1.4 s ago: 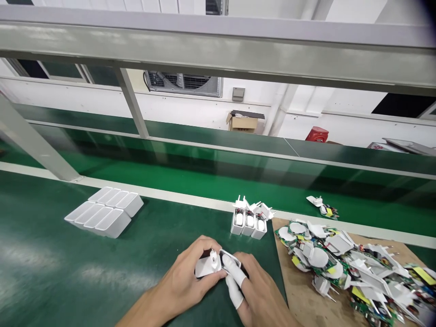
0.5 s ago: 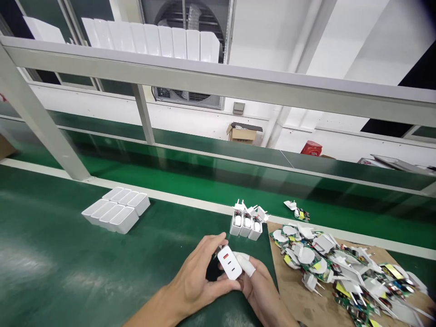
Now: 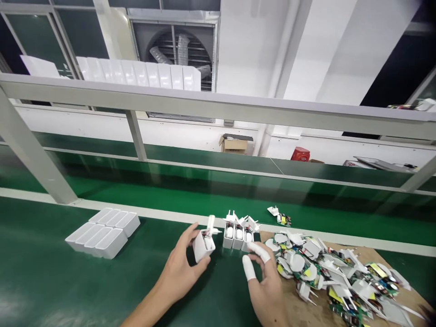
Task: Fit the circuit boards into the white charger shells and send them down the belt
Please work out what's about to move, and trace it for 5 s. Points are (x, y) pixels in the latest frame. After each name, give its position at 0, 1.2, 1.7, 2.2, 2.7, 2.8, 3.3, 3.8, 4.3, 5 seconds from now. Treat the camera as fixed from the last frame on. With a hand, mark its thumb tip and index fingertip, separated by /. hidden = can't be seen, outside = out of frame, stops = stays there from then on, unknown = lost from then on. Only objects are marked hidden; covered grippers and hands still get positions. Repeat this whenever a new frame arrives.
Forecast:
white charger with circuit board: (204, 245) (218, 192) (208, 183) (156, 181) stops
row of three white chargers: (239, 236) (218, 197) (215, 185) (167, 181) stops
white charger shell: (131, 223) (131, 223) (131, 223) (162, 240) (199, 258) (200, 260) (204, 261) (207, 261) (209, 259) (212, 262)
circuit board with white plug cap: (283, 219) (283, 219) (283, 219) (283, 219) (222, 216) (219, 215) (200, 275) (214, 255) (216, 241) (221, 245)
left hand: (205, 255)/(199, 223) (215, 205)/(196, 184) (207, 194)/(190, 179) (137, 216)/(138, 223) (208, 273)/(204, 260) (203, 278)/(206, 254) (201, 276)/(208, 241) (206, 285)/(207, 235) (205, 268)/(210, 232) (208, 270)/(216, 237)
right hand: (249, 259)/(248, 246) (232, 275)/(226, 244) unknown

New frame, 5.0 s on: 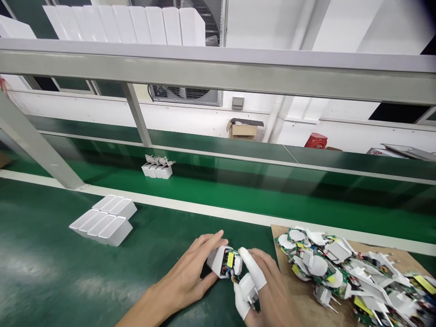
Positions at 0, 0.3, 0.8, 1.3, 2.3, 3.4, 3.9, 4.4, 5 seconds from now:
white charger shell: (218, 261) (219, 262) (219, 260) (224, 267) (228, 268) (230, 264) (233, 227) (237, 229) (237, 229)
circuit board with white plug cap: (231, 263) (233, 262) (234, 259) (233, 273) (223, 265) (232, 252) (234, 224) (238, 222) (238, 222)
white charger shell: (117, 232) (117, 232) (117, 232) (117, 232) (117, 232) (117, 232) (117, 232) (158, 235) (206, 239)
left hand: (214, 266)/(223, 233) (215, 268)/(223, 233) (217, 267)/(223, 232) (220, 276)/(227, 237) (219, 270)/(222, 235) (226, 273)/(223, 238) (232, 238)/(231, 207) (146, 226)/(146, 216) (210, 244)/(209, 250)
right hand: (250, 287)/(241, 253) (253, 284)/(244, 250) (249, 277)/(244, 247) (242, 281)/(237, 254) (238, 280)/(225, 262) (244, 259)/(232, 255) (238, 292)/(226, 281) (234, 293)/(218, 285) (320, 249)/(309, 234)

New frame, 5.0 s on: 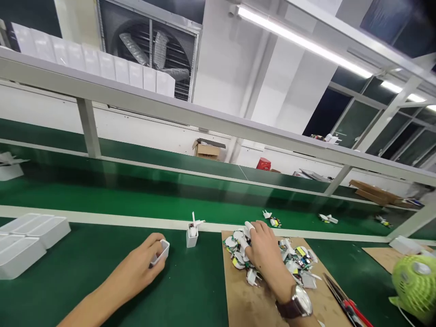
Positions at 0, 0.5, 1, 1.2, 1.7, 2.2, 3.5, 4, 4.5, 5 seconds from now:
white charger shell: (160, 253) (151, 259) (148, 266) (155, 274) (158, 276) (165, 270) (163, 273) (163, 275) (165, 277) (172, 278)
circuit board with white plug cap: (248, 236) (236, 239) (187, 287) (189, 287) (186, 275) (187, 321) (179, 272) (176, 274) (175, 274) (174, 279)
left hand: (164, 253)/(162, 261) (148, 261)/(157, 251) (153, 273)/(159, 251) (157, 294)/(167, 258) (154, 297)/(166, 249) (161, 283)/(171, 244) (159, 284)/(171, 245) (159, 285)/(174, 247) (161, 286)/(175, 246) (165, 296)/(177, 248)
right hand: (251, 243)/(245, 233) (233, 226)/(230, 224) (216, 284)/(202, 275) (200, 297)/(192, 270) (201, 285)/(191, 262) outside/(179, 294) (196, 283)/(188, 261) (192, 285)/(187, 263) (190, 287)/(185, 263) (184, 289)/(182, 269)

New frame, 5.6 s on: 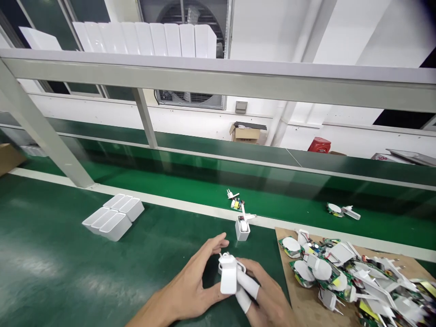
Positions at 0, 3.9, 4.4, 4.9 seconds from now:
white charger shell: (232, 269) hidden (240, 229) (240, 229)
circuit board with white plug cap: (229, 270) hidden (241, 223) (241, 223)
white charger shell: (116, 227) hidden (97, 232) (189, 274)
circuit board with white plug cap: hidden (306, 249) (275, 263) (249, 274)
left hand: (228, 288)/(223, 236) (311, 244)/(295, 243) (143, 233)/(145, 219) (184, 258)/(190, 268)

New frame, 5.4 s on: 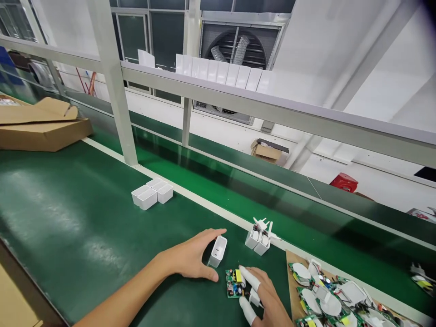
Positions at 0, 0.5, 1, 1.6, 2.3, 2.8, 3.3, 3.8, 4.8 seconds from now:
white charger shell: (217, 252) (217, 253) (230, 261) (234, 264) (235, 264) (237, 269) (239, 268) (246, 265) (244, 266)
circuit board with white plug cap: (236, 282) (236, 283) (247, 268) (248, 270) (252, 268) (250, 271) (237, 263) (243, 260) (242, 260)
left hand: (214, 283)/(224, 231) (211, 272)/(223, 231) (222, 266)/(240, 236) (224, 266)/(244, 239) (227, 267)/(246, 240) (231, 276)/(248, 245) (240, 281)/(243, 242) (237, 265)/(238, 231) (234, 271)/(237, 233)
right hand: (249, 293)/(242, 267) (250, 295)/(243, 267) (262, 292)/(260, 267) (261, 298)/(259, 264) (265, 294)/(265, 262) (259, 297)/(261, 264) (249, 289)/(243, 266) (253, 282)/(243, 266) (247, 278)/(241, 259)

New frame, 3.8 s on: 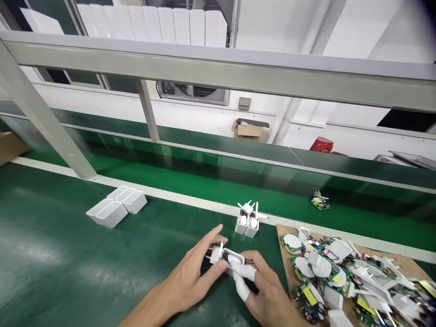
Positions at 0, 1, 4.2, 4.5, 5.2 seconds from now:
white charger shell: (233, 261) (232, 260) (233, 223) stops
circuit board with white plug cap: (228, 258) (229, 255) (234, 216) stops
white charger shell: (136, 202) (136, 202) (216, 245) (215, 248) (212, 254)
circuit board with white plug cap: (320, 202) (320, 202) (242, 191) (256, 177) (243, 267)
left hand: (222, 265)/(220, 226) (223, 269)/(220, 228) (217, 266)/(218, 239) unknown
right hand: (244, 276)/(229, 264) (236, 273)/(229, 254) (240, 193)/(240, 188) (255, 183)/(252, 175) (258, 284)/(248, 251)

